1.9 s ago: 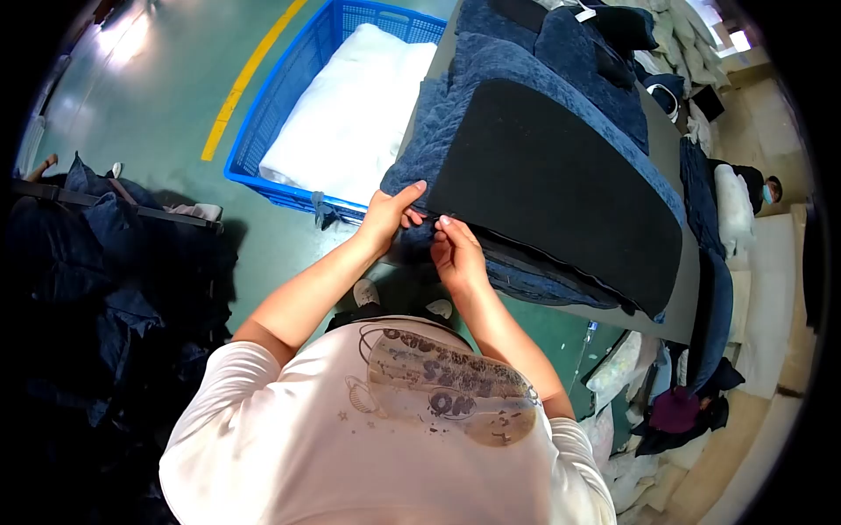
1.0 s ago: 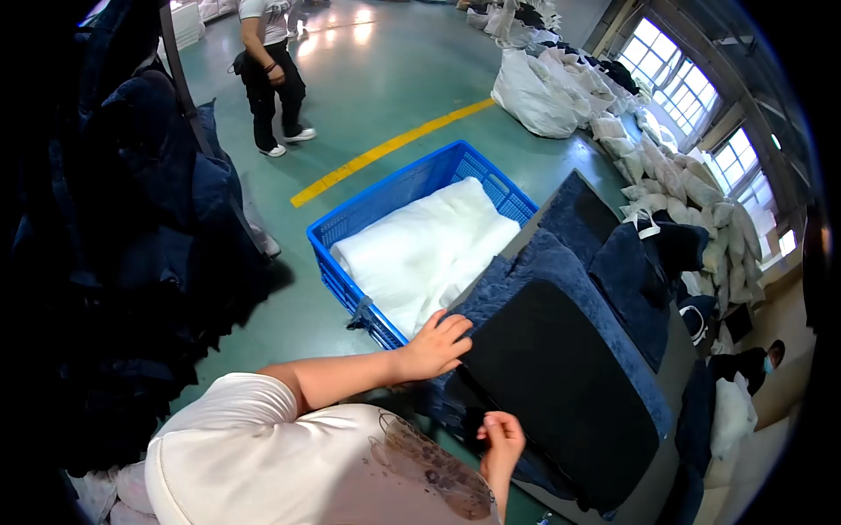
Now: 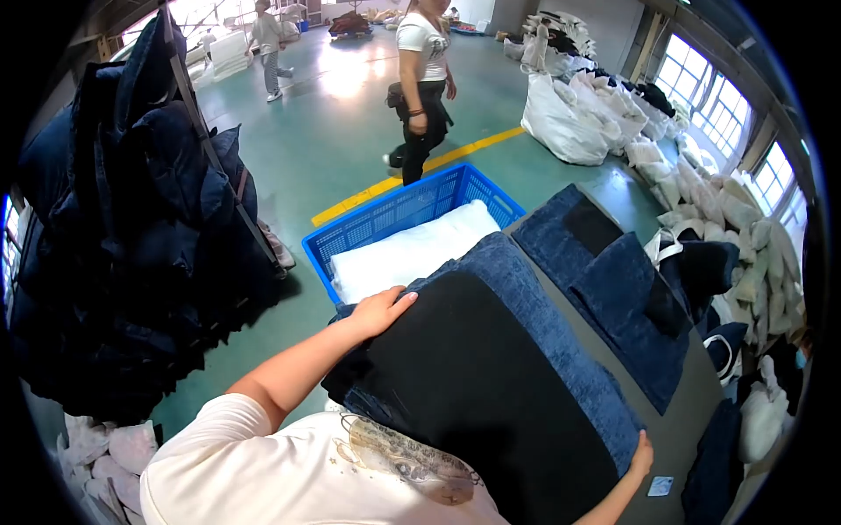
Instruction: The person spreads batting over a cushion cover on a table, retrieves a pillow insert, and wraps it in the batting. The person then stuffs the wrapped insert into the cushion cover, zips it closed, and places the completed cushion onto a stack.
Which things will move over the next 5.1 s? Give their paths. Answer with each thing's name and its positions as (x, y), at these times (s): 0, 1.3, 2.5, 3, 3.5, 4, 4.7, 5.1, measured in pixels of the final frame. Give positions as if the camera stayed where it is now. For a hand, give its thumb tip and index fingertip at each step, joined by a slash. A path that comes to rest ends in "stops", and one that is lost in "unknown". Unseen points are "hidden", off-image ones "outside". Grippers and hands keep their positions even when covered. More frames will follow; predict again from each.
blue and black cushion: (493, 374) (526, 410) (513, 413) (383, 371) (161, 424) (54, 387) hidden (33, 212)
left hand: (411, 297)/(403, 291) (484, 328)/(500, 303) (377, 304)/(386, 313) (245, 340)/(263, 345) (136, 482)/(143, 477) unknown
right hand: (648, 431)/(647, 439) (643, 441)/(641, 444) (621, 513)/(605, 510) (598, 394)/(590, 388) (243, 359)/(248, 365) (92, 292)/(94, 290) unknown

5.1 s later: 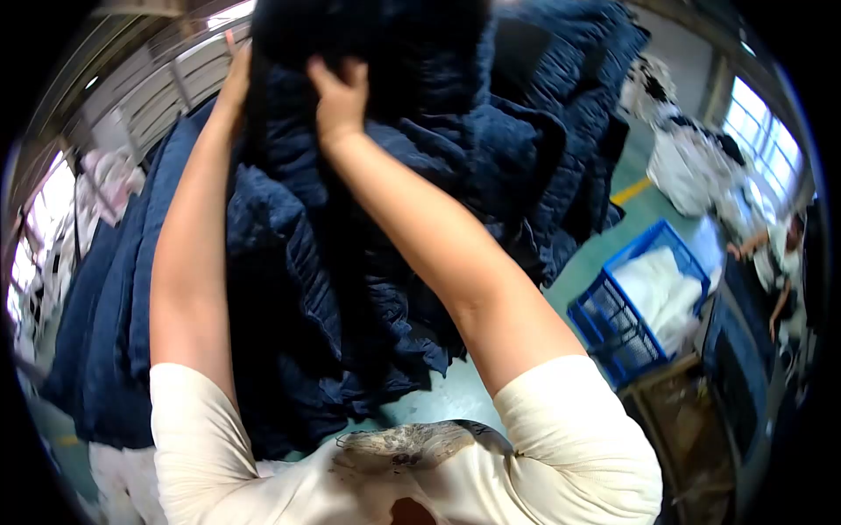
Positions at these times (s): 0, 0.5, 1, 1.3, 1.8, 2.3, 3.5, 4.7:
left hand: (250, 45)/(269, 47) (245, 195)/(235, 139) (577, 424)/(592, 407) (614, 431)/(616, 423) (597, 366)/(593, 361) (724, 333)/(726, 331) (723, 341)/(726, 333) (722, 342)/(725, 334)
right hand: (316, 63)/(334, 55) (428, 322)/(431, 291) outside (588, 493)/(583, 491) (626, 460)/(622, 462) (723, 474)/(723, 471) unknown

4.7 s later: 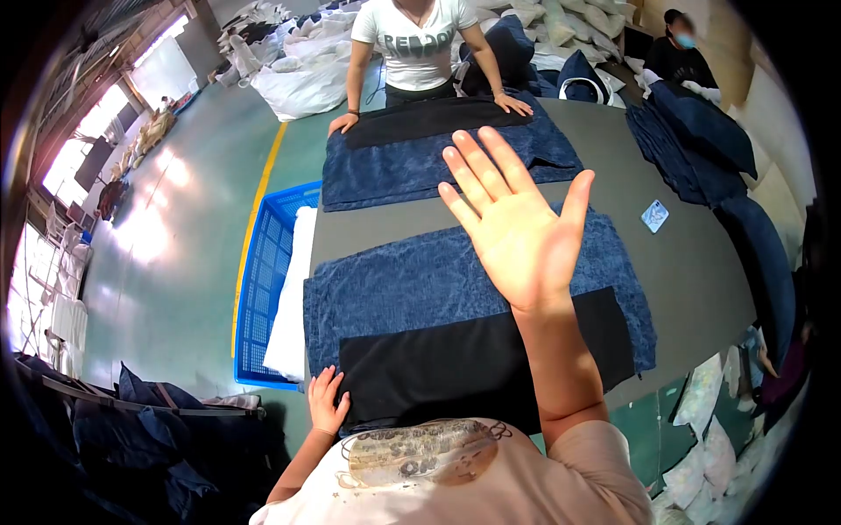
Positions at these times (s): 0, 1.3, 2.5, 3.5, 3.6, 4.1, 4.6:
right hand: (593, 169)/(481, 134) (581, 260)/(566, 285) (484, 317)/(495, 291) stops

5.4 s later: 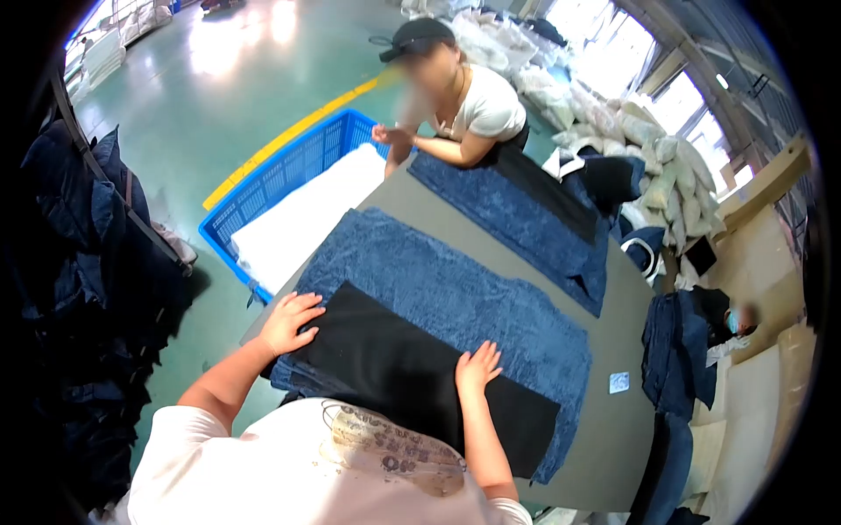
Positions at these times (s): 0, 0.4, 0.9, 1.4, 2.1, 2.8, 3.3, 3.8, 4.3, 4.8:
left hand: (314, 331)/(321, 311) (313, 334)/(319, 315) (308, 334)/(314, 313) (257, 275)/(264, 282) (233, 307)/(234, 307) (216, 289)/(217, 292) (243, 296)/(245, 297) (224, 305)/(224, 308) (226, 318)/(225, 322) (327, 293)/(339, 266)
right hand: (463, 353)/(487, 341) (394, 272)/(416, 234) (377, 317)/(390, 295) (367, 290)/(388, 273) (323, 285)/(345, 274) (321, 284)/(344, 274) (328, 283)/(345, 277) (339, 195)/(340, 179) (356, 193)/(366, 184) (391, 175)/(410, 161)

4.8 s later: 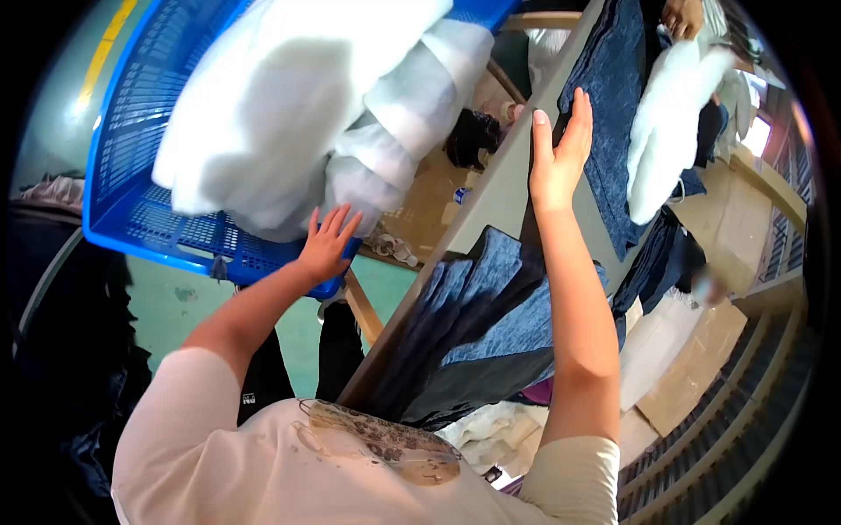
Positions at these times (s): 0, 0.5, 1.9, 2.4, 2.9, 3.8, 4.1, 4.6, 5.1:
white batting sheet: (302, 112) (302, 112) (310, 202) (348, 254) (438, 400) (389, 279) (380, 258) (468, 404) (615, 472)
left hand: (349, 260)/(360, 215) (433, 144)/(484, 117) (450, 380)/(469, 306) (447, 412)/(465, 399) (513, 459)/(534, 456) (393, 380)/(443, 381) (414, 325)/(451, 292) (425, 353)/(402, 287) (532, 347)/(612, 274)
right hand: (533, 112)/(581, 91) (534, 118)/(581, 95) (554, 268)/(474, 223) (426, 384)/(472, 333) (573, 485)/(575, 471) (460, 410)/(476, 379) (530, 410)/(550, 351) (711, 432)/(714, 406) outside

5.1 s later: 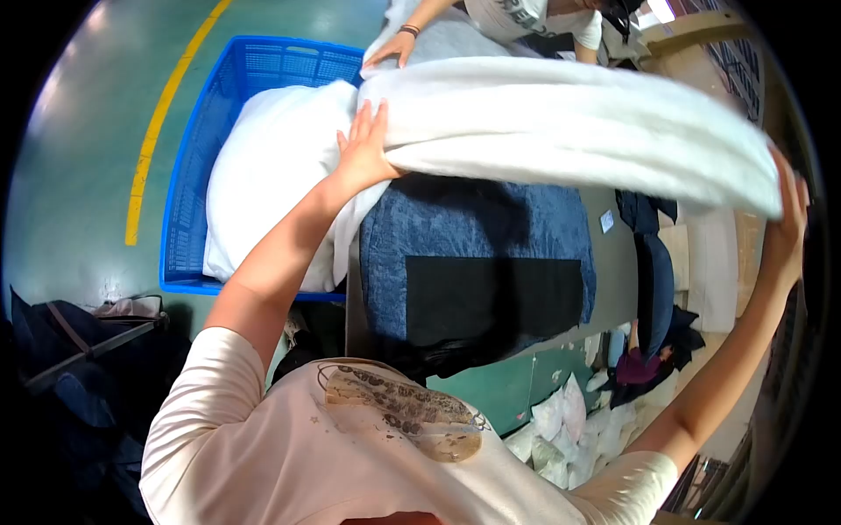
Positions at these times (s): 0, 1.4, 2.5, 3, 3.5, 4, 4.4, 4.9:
white batting sheet: (440, 131) (450, 222) (415, 213) (503, 168) (468, 240) (469, 235) (412, 212) (356, 205)
left hand: (410, 171)/(380, 101) (361, 160)/(386, 145) (365, 165)/(370, 153) (435, 130)/(427, 107) (440, 241)/(436, 220) (448, 272)/(480, 211) (432, 216)/(434, 212) (414, 241)/(418, 235)
right hand: (775, 186)/(763, 146) (586, 272)/(594, 262) (422, 239)/(453, 198) (557, 183)/(556, 176) (502, 260)/(508, 223) (475, 236)/(476, 236) (495, 235)/(498, 219) (471, 232)/(481, 212)

